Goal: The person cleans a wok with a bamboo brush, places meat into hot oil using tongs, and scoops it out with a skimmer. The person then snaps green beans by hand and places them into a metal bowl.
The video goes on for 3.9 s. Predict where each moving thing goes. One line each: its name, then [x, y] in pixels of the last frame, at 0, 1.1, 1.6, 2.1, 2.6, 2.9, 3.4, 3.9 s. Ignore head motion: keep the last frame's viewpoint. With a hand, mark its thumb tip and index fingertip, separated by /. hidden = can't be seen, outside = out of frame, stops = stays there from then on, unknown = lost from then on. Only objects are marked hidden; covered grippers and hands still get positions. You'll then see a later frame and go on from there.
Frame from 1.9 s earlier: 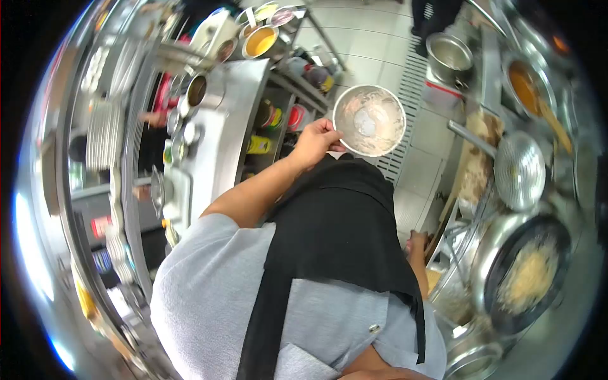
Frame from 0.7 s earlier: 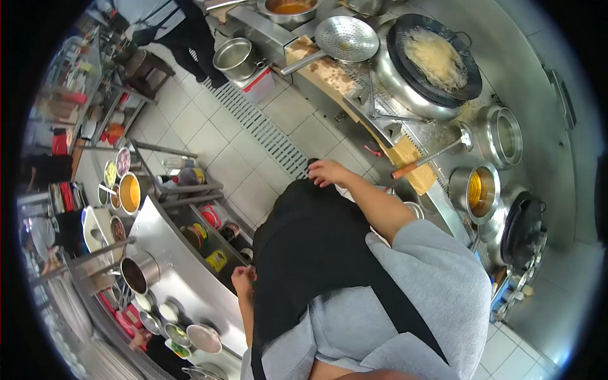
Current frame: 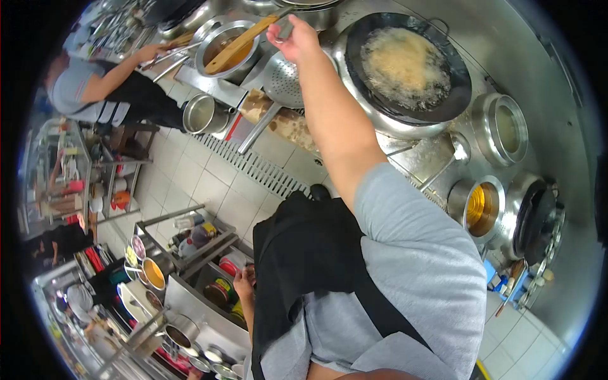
wire mesh skimmer with metal handle: [304, 5] [385, 50] [454, 67] [418, 66] [459, 55] [471, 68] [416, 71] [446, 59]
batch of golden fried meat pieces: [404, 65] [404, 65] [404, 65] [385, 51] [399, 68] [399, 68] [404, 64] [419, 72]
left hand: [244, 266]/[249, 270] [143, 68]/[145, 58] unknown
right hand: [293, 17]/[285, 23] [419, 155]/[414, 154] [455, 147]/[453, 150] [432, 149]/[430, 145] [454, 155]/[458, 146] [468, 160]/[472, 151] [430, 146]/[428, 147] [452, 148]/[452, 136]

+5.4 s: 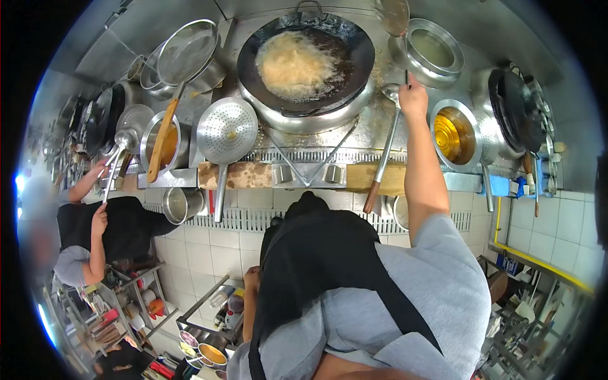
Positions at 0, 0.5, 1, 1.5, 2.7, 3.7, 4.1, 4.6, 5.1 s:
wire mesh skimmer with metal handle: [392, 15] [371, 11] [314, 41] [297, 47] [292, 63] [292, 60] [311, 61] [281, 71] [224, 93]
perforated steel strainer ladle: [227, 130] [227, 130] [227, 122] [226, 123] [236, 122] [242, 119] [244, 121] [240, 118] [234, 137]
batch of golden fried meat pieces: [294, 65] [294, 65] [294, 65] [283, 73] [268, 74] [277, 80] [293, 80] [261, 78] [238, 136]
left hand: [259, 267]/[257, 268] [229, 240]/[231, 238] [219, 208]/[223, 206] [231, 198]/[235, 197] [245, 205]/[244, 210] [254, 200]/[252, 206] [251, 203]/[249, 208] [247, 200]/[246, 205] [239, 211]/[239, 216]
right hand: [402, 86]/[410, 73] [422, 98]/[423, 87] [375, 98]/[370, 94] [379, 112]/[372, 99] [355, 121]/[351, 111] [368, 128]/[363, 114] [388, 121]/[386, 107] [355, 140]/[350, 126] [310, 173]/[307, 153]

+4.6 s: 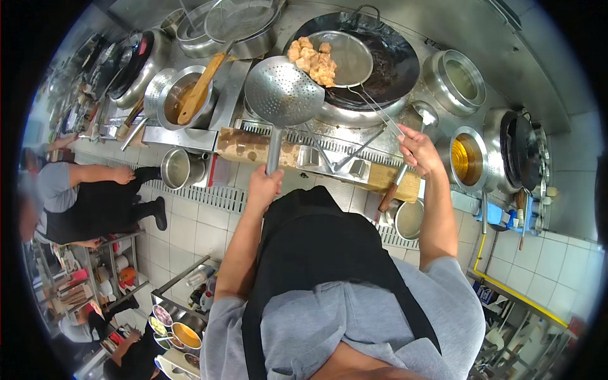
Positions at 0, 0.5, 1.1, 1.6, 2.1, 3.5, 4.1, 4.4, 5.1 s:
wire mesh skimmer with metal handle: [338, 60] [269, 64] [227, 24] [233, 29] stops
perforated steel strainer ladle: [284, 91] [270, 109] [258, 100] stops
batch of golden fried meat pieces: [313, 61] [273, 109] [260, 99] stops
steel bowl of white battered meat: hidden hidden hidden hidden hidden [282, 359] [277, 202] [285, 162] [282, 149]
long metal tongs: [339, 152] [339, 152] [339, 152] [339, 152] [339, 152] [339, 152] [339, 142] [363, 147] [391, 168]
left hand: [281, 170]/[277, 175] [265, 182]/[262, 187] [237, 173]/[246, 176] [240, 297]/[240, 293] [278, 269]/[273, 265] [299, 371]/[302, 371] [266, 231]/[266, 234] [270, 184]/[269, 187] [270, 166]/[273, 162]
right hand: [400, 138]/[395, 126] [355, 157]/[356, 139] [243, 57]/[248, 55] [316, 200]/[315, 201] [313, 218]/[313, 217] [309, 263]/[307, 258] [334, 156]/[329, 163] [357, 158]/[351, 157] [362, 232]/[385, 193]

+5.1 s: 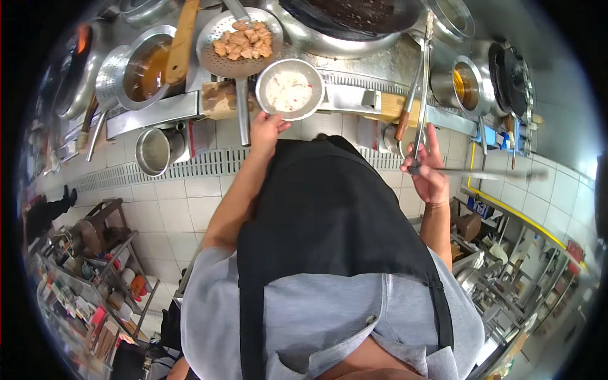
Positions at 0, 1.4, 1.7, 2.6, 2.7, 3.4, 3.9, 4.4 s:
steel bowl of white battered meat: [290, 90] [309, 29] [311, 28] [307, 27] [304, 28] [297, 27] [294, 21] [287, 30]
long metal tongs: [425, 100] [396, 46] [385, 6] [393, 42] [395, 28] [402, 18] [392, 16] outside
left hand: [280, 112]/[280, 107] [295, 56]/[295, 60] [301, 54]/[300, 56] [294, 53]/[292, 59] [292, 54]/[290, 59] [288, 54]/[286, 61] [285, 48]/[285, 52] [279, 58]/[279, 63]
right hand: [424, 169]/[427, 126] [449, 90]/[449, 67] [433, 30]/[430, 16] [443, 74]/[438, 52] [447, 63]/[445, 45] [453, 54]/[452, 33] [448, 47]/[444, 25] [423, 12]/outside

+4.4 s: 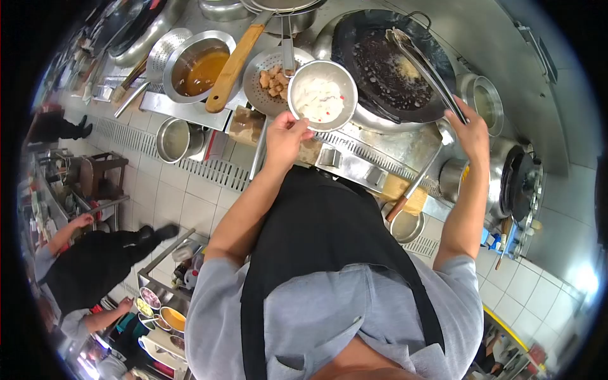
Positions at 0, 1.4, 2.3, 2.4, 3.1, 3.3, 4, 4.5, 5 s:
steel bowl of white battered meat: [322, 96] [330, 91] [331, 83] [340, 81] [331, 81] [334, 83] [337, 79] [335, 75] [350, 66]
long metal tongs: [428, 75] [390, 124] [414, 105] [394, 116] [431, 84] [416, 73] [407, 111] [415, 61] [420, 100]
left hand: [305, 119]/[304, 123] [316, 116]/[315, 121] [317, 109]/[314, 116] [324, 108]/[321, 115] [318, 103]/[316, 108] [319, 107]/[317, 112] [324, 103]/[322, 108] [323, 99]/[321, 102] [334, 91]/[330, 96]
right hand: [448, 113]/[456, 98] [432, 160]/[431, 139] [444, 150]/[449, 127] [429, 157]/[432, 134] [453, 130]/[458, 115] [431, 101]/[439, 90] [438, 156]/[441, 136] [435, 91]/[441, 80] [449, 141]/[453, 118]

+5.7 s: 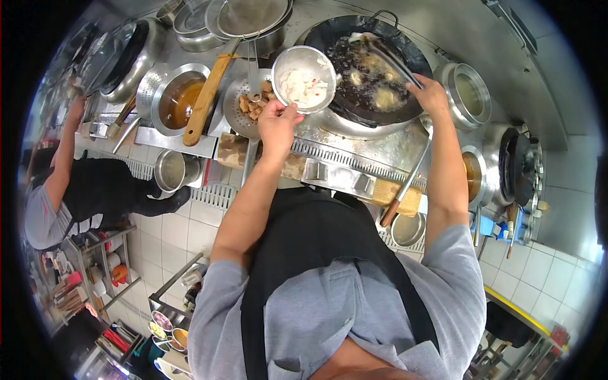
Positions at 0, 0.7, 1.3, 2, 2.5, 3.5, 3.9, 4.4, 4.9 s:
steel bowl of white battered meat: [303, 80] [315, 76] [305, 75] [310, 68] [332, 89] [351, 86] [338, 91] [324, 89] [322, 92]
long metal tongs: [394, 63] [381, 114] [388, 58] [414, 104] [408, 67] [431, 87] [438, 129] [427, 97] [410, 61]
left hand: [294, 104]/[293, 108] [305, 101]/[302, 107] [298, 99]/[296, 104] [302, 95]/[300, 101] [320, 116]/[316, 122] [343, 110]/[338, 115] [331, 115]/[328, 122] [320, 113]/[317, 118] [319, 116]/[316, 121]
right hand: [410, 87]/[417, 77] [420, 146]/[420, 124] [405, 84]/[413, 73] [444, 134]/[444, 114] [431, 104]/[437, 87] [440, 112]/[445, 100] [454, 162]/[461, 137] [452, 134]/[453, 115] [426, 83]/[428, 71]

